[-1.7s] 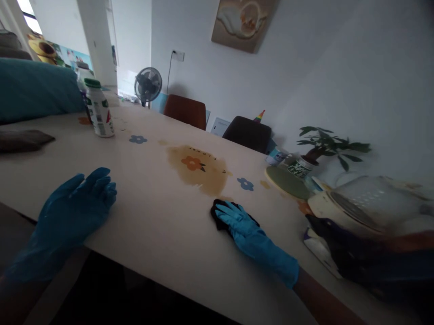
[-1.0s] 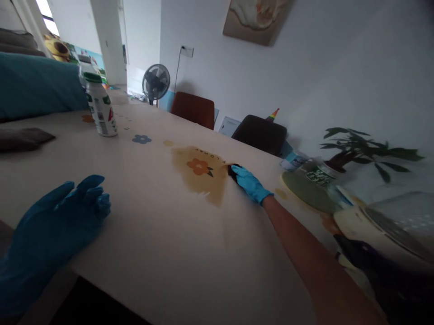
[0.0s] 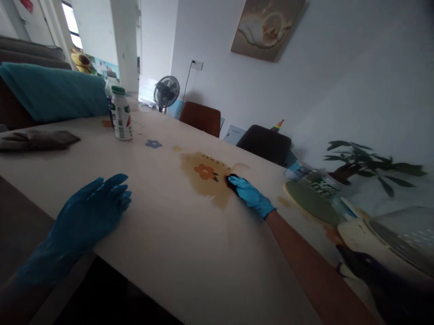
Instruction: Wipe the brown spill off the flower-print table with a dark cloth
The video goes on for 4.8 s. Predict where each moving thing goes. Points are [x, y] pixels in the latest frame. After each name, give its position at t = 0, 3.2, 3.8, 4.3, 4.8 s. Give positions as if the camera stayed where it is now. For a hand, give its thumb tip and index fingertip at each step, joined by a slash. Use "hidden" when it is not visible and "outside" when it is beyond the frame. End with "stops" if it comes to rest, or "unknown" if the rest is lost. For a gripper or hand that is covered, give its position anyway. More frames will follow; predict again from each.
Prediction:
dark cleaning cloth: [233, 182] [248, 204] [207, 175] [182, 158] [192, 180]
left hand: [100, 188]/[117, 174] [113, 183]/[123, 177] [114, 183]/[125, 178] [119, 181]/[127, 179] [117, 180]/[125, 178]
right hand: [231, 187]/[223, 180] [244, 208]/[236, 198] unknown

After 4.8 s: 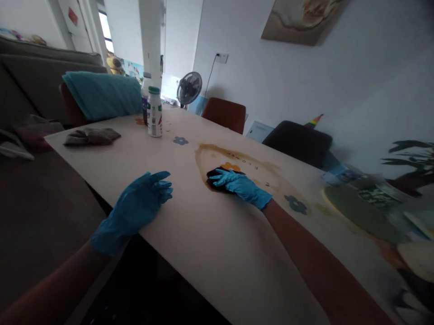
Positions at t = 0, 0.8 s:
dark cleaning cloth: [220, 179] [287, 214]
right hand: [221, 187]/[211, 187] [293, 209]/[283, 210]

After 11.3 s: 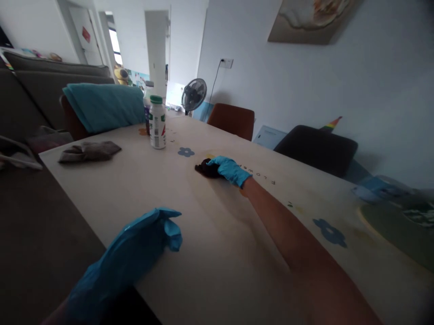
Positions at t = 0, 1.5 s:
dark cleaning cloth: [209, 169] [312, 264]
left hand: [165, 212]/[175, 216] [228, 225]/[259, 213]
right hand: [215, 172]/[206, 167] outside

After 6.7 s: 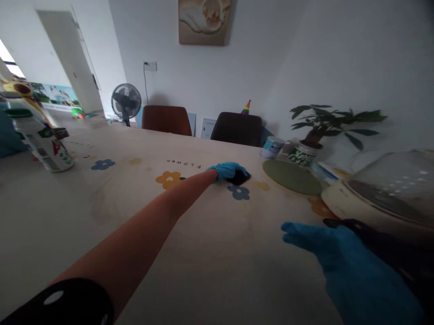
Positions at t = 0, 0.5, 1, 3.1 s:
dark cleaning cloth: [237, 177] [233, 212] [226, 237] [188, 194]
left hand: [236, 179]/[247, 177] [220, 214]/[245, 216] [236, 249]/[245, 234] [188, 198]/[200, 191]

